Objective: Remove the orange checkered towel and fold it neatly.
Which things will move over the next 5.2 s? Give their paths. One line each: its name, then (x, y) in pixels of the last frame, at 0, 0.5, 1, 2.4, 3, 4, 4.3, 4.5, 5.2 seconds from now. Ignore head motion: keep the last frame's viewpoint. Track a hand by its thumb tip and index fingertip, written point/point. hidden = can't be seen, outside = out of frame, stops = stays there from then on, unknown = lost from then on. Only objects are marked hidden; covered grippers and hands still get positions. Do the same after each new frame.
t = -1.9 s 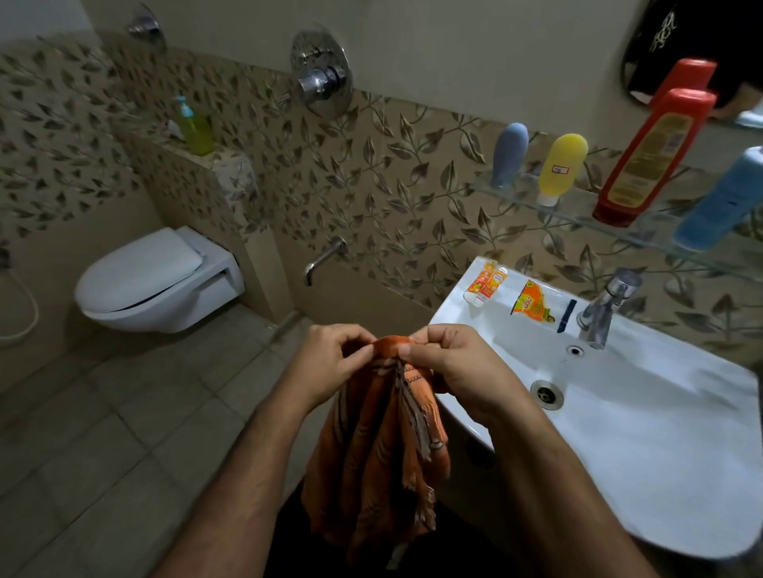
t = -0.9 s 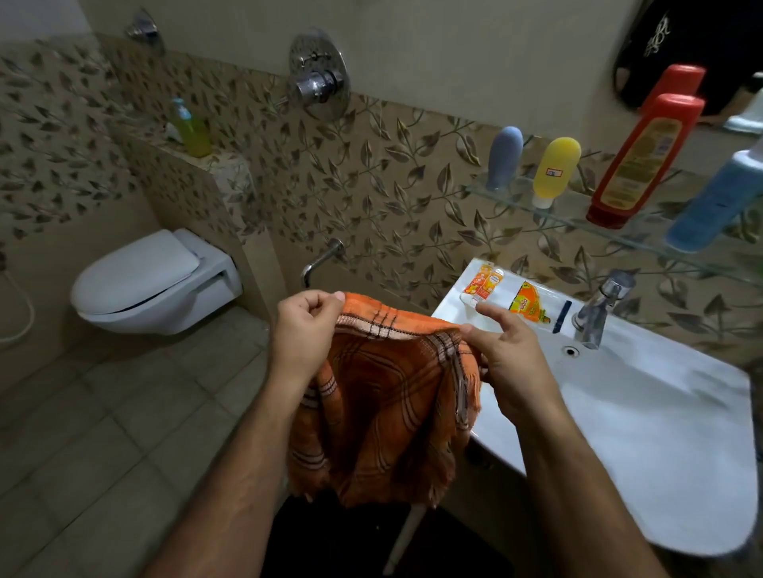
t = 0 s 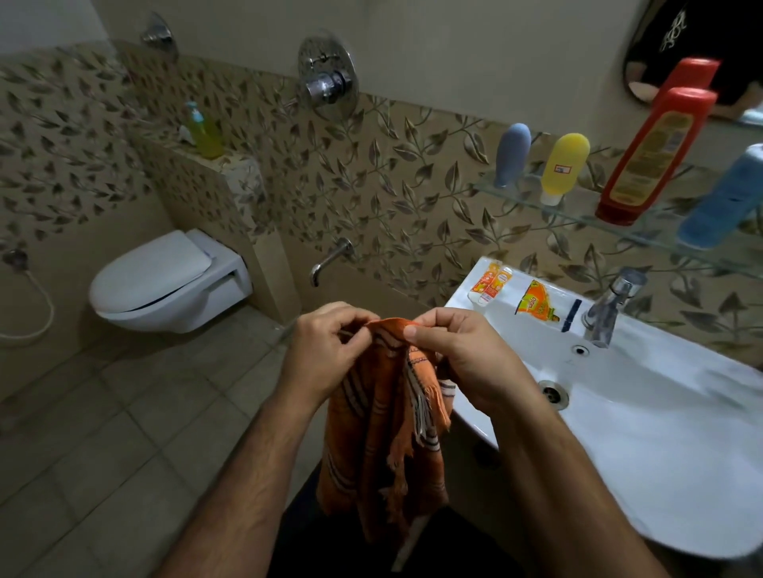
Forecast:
orange checkered towel: (384, 427) (393, 406) (383, 404) (385, 400) (374, 426) (404, 388) (401, 391) (390, 398) (402, 416)
left hand: (369, 326)/(376, 320) (313, 309)/(321, 299) (339, 306)/(352, 307) (379, 307)/(387, 314) (390, 330)/(399, 332) (385, 291)/(388, 297) (388, 289)/(391, 292) (386, 287)/(393, 294) (396, 307)/(408, 300)
right hand: (403, 333)/(405, 339) (458, 305)/(463, 317) (456, 311)/(461, 294) (409, 333)/(418, 289) (389, 341)/(389, 338) (422, 346)/(399, 319) (416, 334)/(406, 330) (408, 323)/(405, 334) (400, 288)/(424, 334)

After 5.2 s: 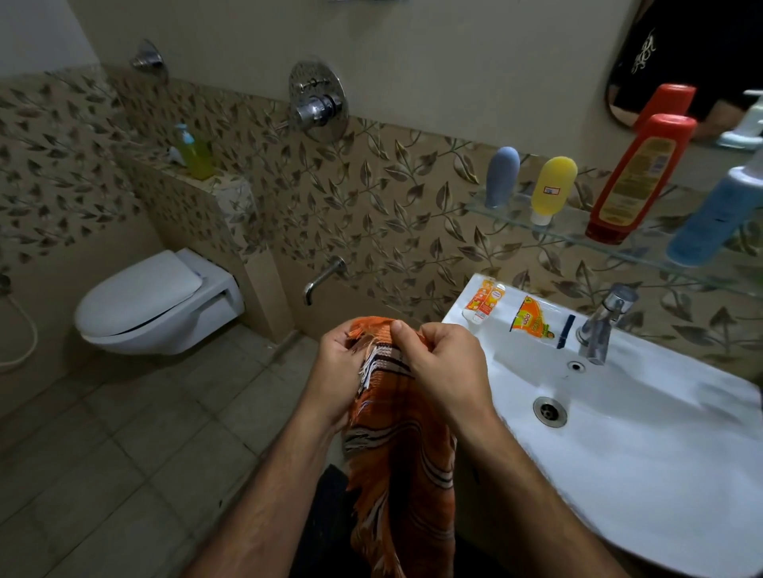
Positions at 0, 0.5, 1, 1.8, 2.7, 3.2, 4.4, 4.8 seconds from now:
orange checkered towel: (402, 450) (408, 435) (374, 422) (307, 400) (241, 388) (214, 400) (239, 366) (239, 371)
left hand: (392, 336)/(404, 329) (391, 318)/(413, 326) (386, 287)/(384, 295) (296, 239)/(299, 248) (228, 216)/(230, 222) (233, 230)/(234, 238) (230, 189)/(229, 200) (227, 186)/(228, 195)
right hand: (396, 317)/(421, 362) (405, 313)/(420, 357) (375, 360)/(374, 312) (317, 333)/(319, 325) (278, 354)/(280, 319) (258, 311)/(263, 304) (300, 321)/(284, 305) (266, 344)/(267, 341)

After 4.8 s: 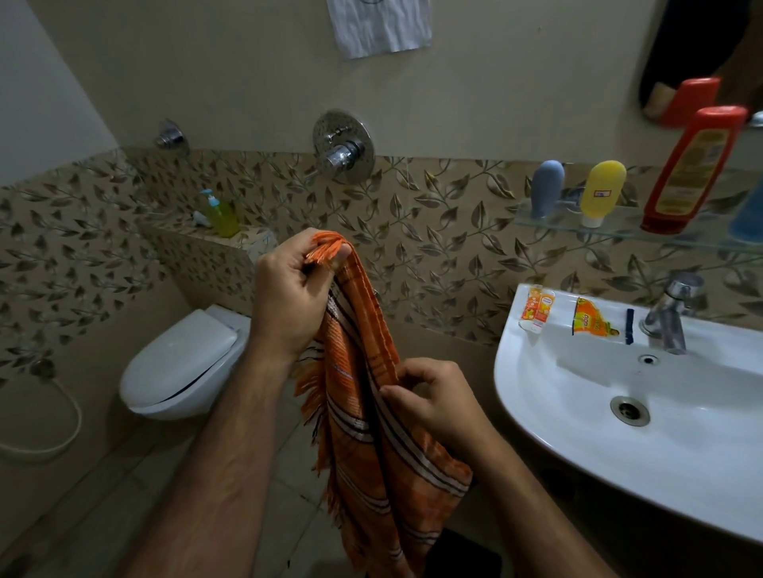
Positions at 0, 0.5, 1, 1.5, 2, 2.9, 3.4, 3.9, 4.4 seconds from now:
orange checkered towel: (376, 417) (378, 424) (406, 429) (415, 451) (395, 414) (420, 398) (445, 429) (457, 434) (443, 405)
left hand: (349, 242)/(346, 250) (288, 277)/(289, 286) (310, 311)/(313, 329) (406, 366)/(421, 326) (359, 282)/(369, 278) (341, 270)/(351, 266) (352, 323)/(350, 304) (355, 352)/(351, 335) (383, 335)/(370, 312)
right hand: (382, 386)/(379, 383) (420, 366)/(418, 363) (435, 338)/(444, 358) (408, 352)/(411, 362) (413, 365)/(424, 366) (444, 374)/(458, 369) (457, 326)/(459, 338) (484, 328)/(487, 339) (448, 327)/(460, 337)

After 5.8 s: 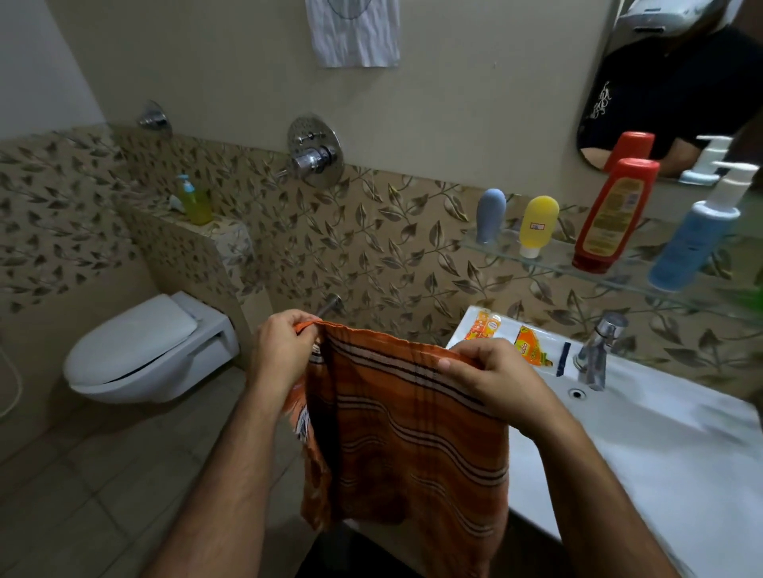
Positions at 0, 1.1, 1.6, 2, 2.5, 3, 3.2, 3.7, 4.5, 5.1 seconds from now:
orange checkered towel: (405, 435) (409, 450) (399, 463) (397, 470) (383, 440) (353, 453) (318, 457) (264, 454) (276, 485) (249, 420)
left hand: (312, 324)/(322, 322) (321, 349)/(329, 349) (356, 375)/(349, 333) (380, 384)/(383, 377) (355, 365)/(360, 359) (287, 357)/(286, 355) (284, 347)/(283, 346) (286, 354)/(288, 358) (285, 366)/(293, 379) (242, 311)/(249, 317)
right hand: (436, 359)/(439, 376) (449, 379)/(453, 394) (408, 355)/(408, 373) (409, 393)/(422, 396) (451, 390)/(450, 389) (394, 376)/(374, 355) (360, 382)/(339, 361) (280, 375)/(281, 390) (285, 374)/(301, 380) (288, 403)/(304, 395)

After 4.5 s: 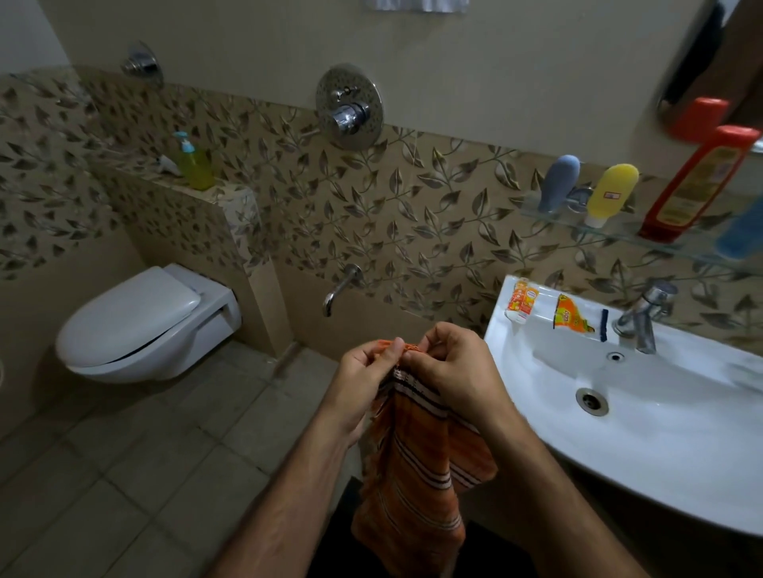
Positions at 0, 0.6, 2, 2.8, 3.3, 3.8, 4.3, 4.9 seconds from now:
orange checkered towel: (417, 462) (378, 399) (362, 387) (376, 367) (389, 353) (398, 324) (408, 278) (431, 276)
left hand: (404, 343)/(415, 356) (362, 287)/(367, 293) (316, 252)/(322, 261) (249, 269)/(254, 268) (251, 231)/(256, 230) (237, 161)/(253, 184) (284, 178)/(320, 201) (337, 160)/(348, 171)
right hand: (399, 351)/(419, 357) (409, 380)/(421, 371) (482, 372)/(488, 372) (513, 290)/(493, 293) (511, 274)/(498, 261) (540, 172)/(532, 181) (525, 40)/(529, 45) (635, 54)/(610, 60)

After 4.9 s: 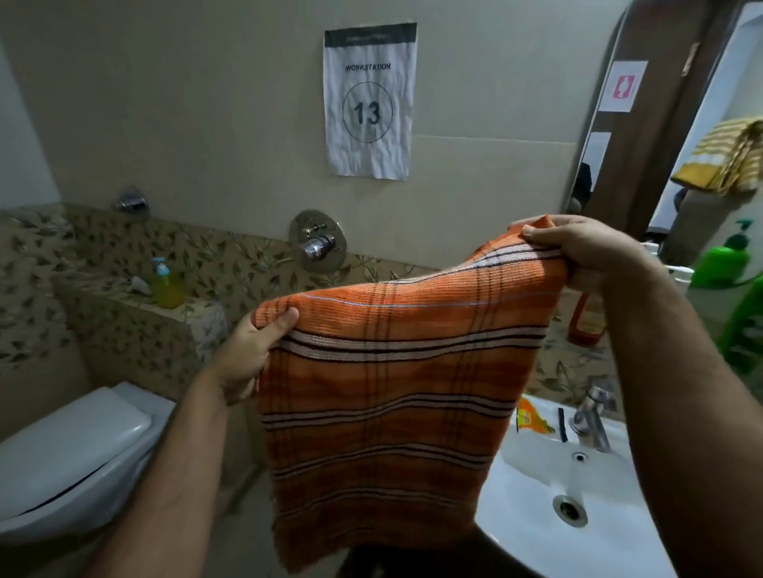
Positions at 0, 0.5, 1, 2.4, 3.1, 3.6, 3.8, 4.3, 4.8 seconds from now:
orange checkered towel: (391, 399) (361, 406) (373, 391) (348, 444) (376, 428) (367, 405) (371, 399) (369, 387) (374, 376)
left hand: (308, 311)/(317, 311) (320, 273)/(328, 292) (245, 244)/(291, 272) (284, 317)/(300, 331) (290, 350)/(287, 357) (287, 337)/(237, 292) (273, 333)/(247, 267) (271, 305)/(255, 284) (273, 286)/(270, 277)
right hand: (520, 231)/(506, 231) (465, 343)/(446, 337) (471, 302)/(453, 309) (458, 374)/(440, 370) (458, 348)/(450, 350) (459, 325)/(470, 311) (468, 332)/(475, 290) (469, 308)/(465, 299) (486, 297)/(490, 294)

